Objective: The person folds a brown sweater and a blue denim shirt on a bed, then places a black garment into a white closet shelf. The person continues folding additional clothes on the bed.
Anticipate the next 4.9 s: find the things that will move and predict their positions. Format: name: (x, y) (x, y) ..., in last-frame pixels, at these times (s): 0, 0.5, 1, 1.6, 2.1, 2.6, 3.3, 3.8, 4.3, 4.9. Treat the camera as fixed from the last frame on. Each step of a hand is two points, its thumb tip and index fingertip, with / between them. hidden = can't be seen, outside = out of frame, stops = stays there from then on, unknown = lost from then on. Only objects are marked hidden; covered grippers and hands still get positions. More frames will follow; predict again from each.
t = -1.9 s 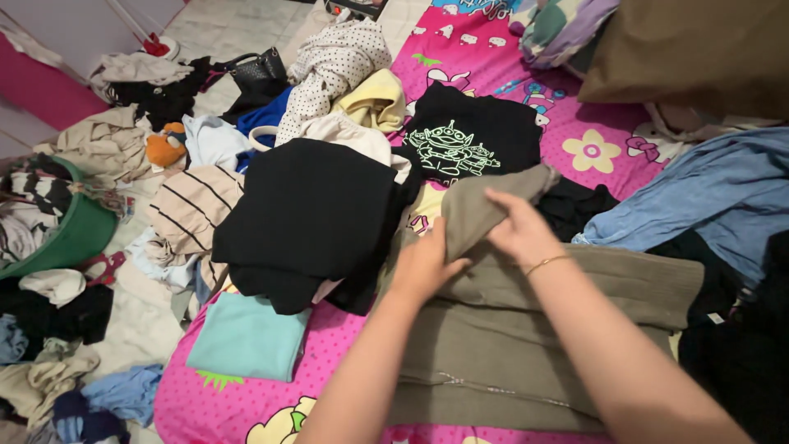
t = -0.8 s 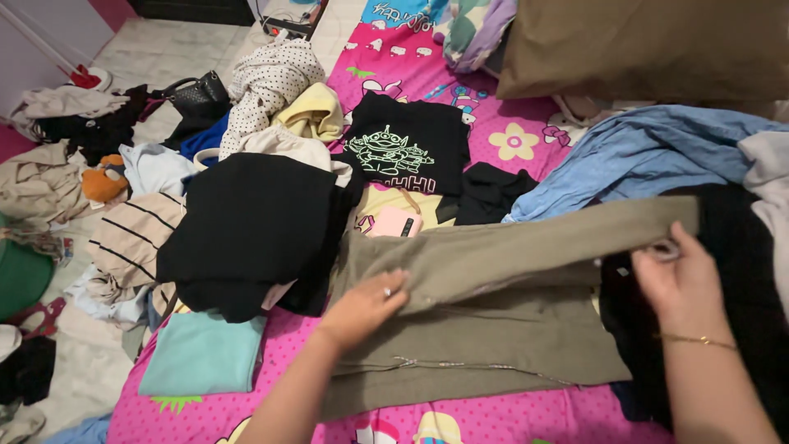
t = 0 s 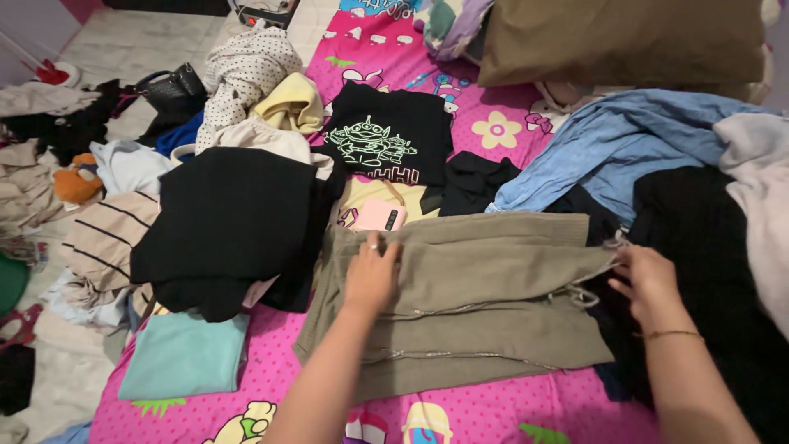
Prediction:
olive-brown knit sweater: (459, 298) (457, 301) (456, 304) (459, 305) (464, 307) (461, 306) (456, 313) (463, 308) (435, 298) (437, 298)
left hand: (400, 268)/(398, 245) (396, 293)/(397, 276) (386, 284)/(388, 263) (363, 250)/(362, 252) (366, 258)/(361, 254) (358, 255)/(358, 260) (452, 288)/(454, 250) (479, 290)/(484, 258) (533, 238)/(534, 193) (546, 244)/(547, 233)
right hand: (617, 249)/(614, 254) (499, 275)/(498, 265) (521, 300)/(511, 246) (588, 258)/(581, 253) (574, 260)/(599, 248) (554, 287)/(558, 272) (556, 336)/(611, 343) (556, 326)/(587, 341) (561, 312)/(551, 306) (575, 302)/(563, 287)

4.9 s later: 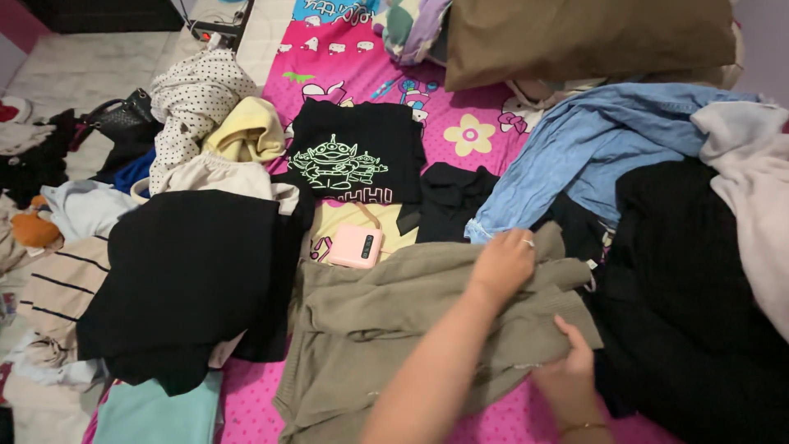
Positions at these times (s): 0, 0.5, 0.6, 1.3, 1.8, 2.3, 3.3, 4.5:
olive-brown knit sweater: (417, 327) (427, 331) (402, 336) (360, 352) (355, 366) (372, 335) (409, 372) (294, 417)
left hand: (523, 260)/(524, 247) (487, 251)/(490, 229) (422, 244)/(432, 235) (325, 317)/(265, 324) (307, 356)/(313, 361) (330, 358)/(310, 338) (297, 390)/(308, 334) outside/(201, 408)
right hand: (557, 321)/(544, 304) (509, 330)/(520, 306) (453, 347)/(467, 307) outside/(297, 387) outside/(302, 369) outside/(305, 360) (448, 306)/(410, 310) (343, 402)/(355, 388)

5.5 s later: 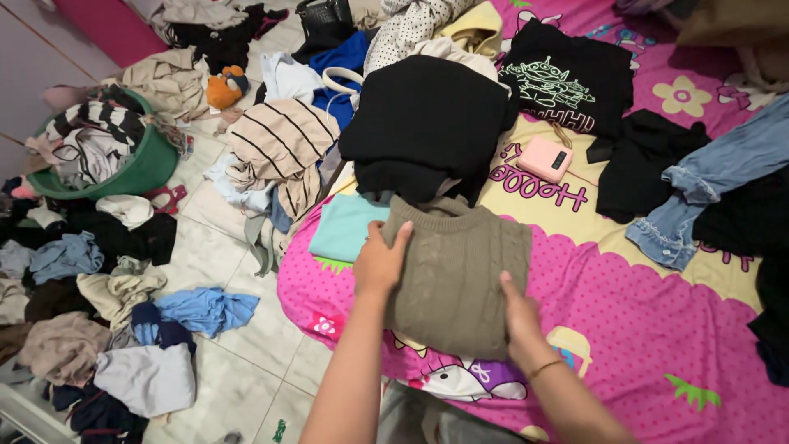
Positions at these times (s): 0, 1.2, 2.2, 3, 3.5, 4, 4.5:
olive-brown knit sweater: (456, 277) (438, 273) (401, 203) stops
folded clothes stack with black top garment: (425, 126) (425, 126) (428, 140) (449, 140) (423, 131) (387, 96) (225, 87)
left hand: (409, 229)/(379, 224) (380, 192)/(377, 195) (389, 140)/(402, 145) (400, 111)/(419, 123) (390, 115)/(413, 125) (371, 112)/(411, 122) (210, 105)/(269, 107)
right hand: (500, 281)/(496, 286) (486, 206)/(502, 203) (444, 97)/(482, 76) (481, 99)/(488, 107) (449, 83)/(489, 85) (385, 14)/outside outside

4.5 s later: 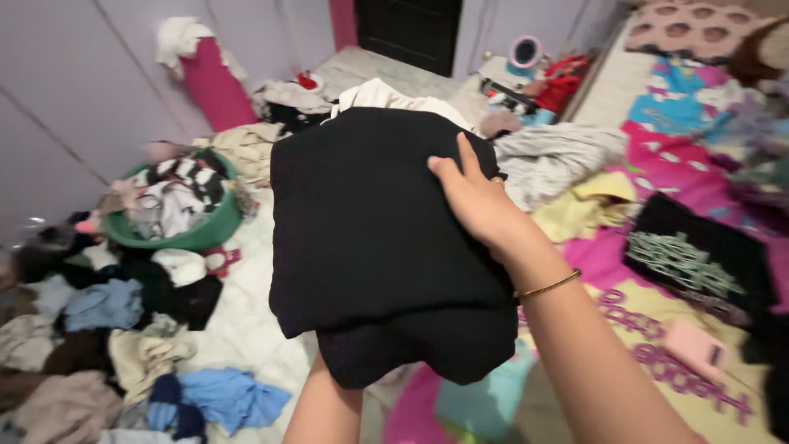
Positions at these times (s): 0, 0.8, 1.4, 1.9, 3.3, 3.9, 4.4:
folded clothes stack with black top garment: (388, 241) (103, 170) outside outside outside outside outside
left hand: (361, 250)/(411, 254) (63, 183)/(150, 183) outside/(25, 109) outside outside outside outside
right hand: (429, 161)/(464, 133) (38, 86)/(119, 62) outside/(27, 15) outside outside outside outside

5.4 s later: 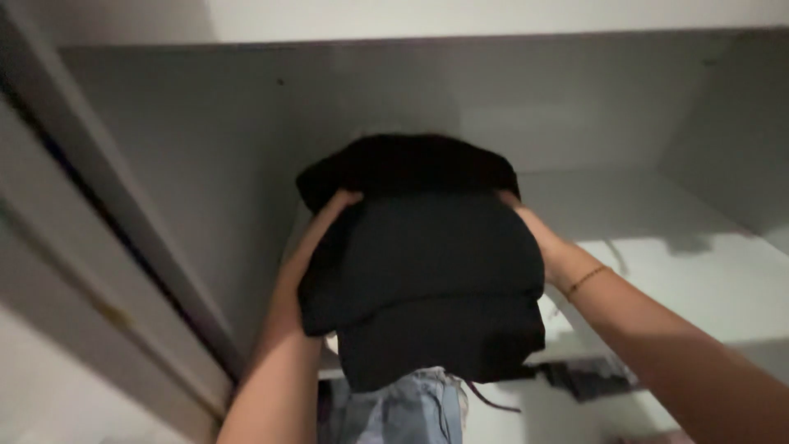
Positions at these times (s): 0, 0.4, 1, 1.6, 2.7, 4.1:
folded clothes stack with black top garment: (422, 257) (430, 203) (463, 166) (433, 149) (401, 179) (405, 227)
left hand: (339, 198)/(361, 195) (371, 146)/(340, 163) (463, 239)/(459, 137) (419, 209)/(408, 128) (311, 124)/(321, 117) (372, 196)/(363, 195)
right hand: (496, 190)/(465, 208) (496, 142)/(500, 132) (494, 233)/(479, 143) (446, 214)/(438, 133) (441, 127)/(415, 148) (450, 165)/(425, 171)

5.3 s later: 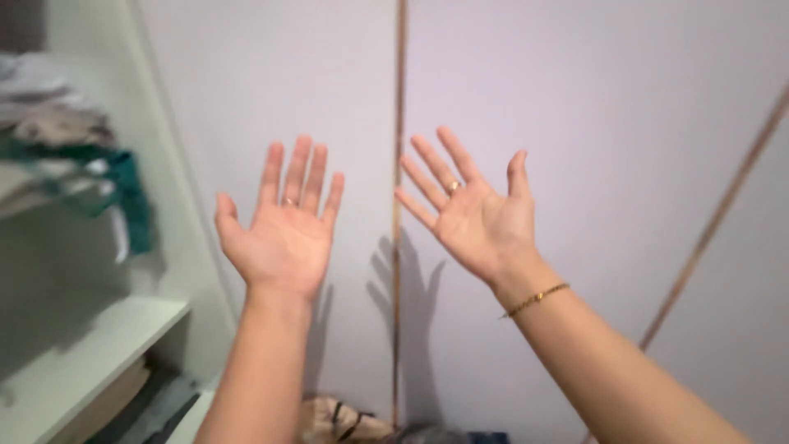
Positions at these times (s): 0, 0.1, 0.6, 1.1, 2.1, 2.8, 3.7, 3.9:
left hand: (220, 190)/(279, 143) (253, 162)/(311, 116) (478, 157)/(538, 131) outside unknown
right hand: (527, 148)/(439, 126) (578, 127)/(488, 101) outside/(739, 104) unknown

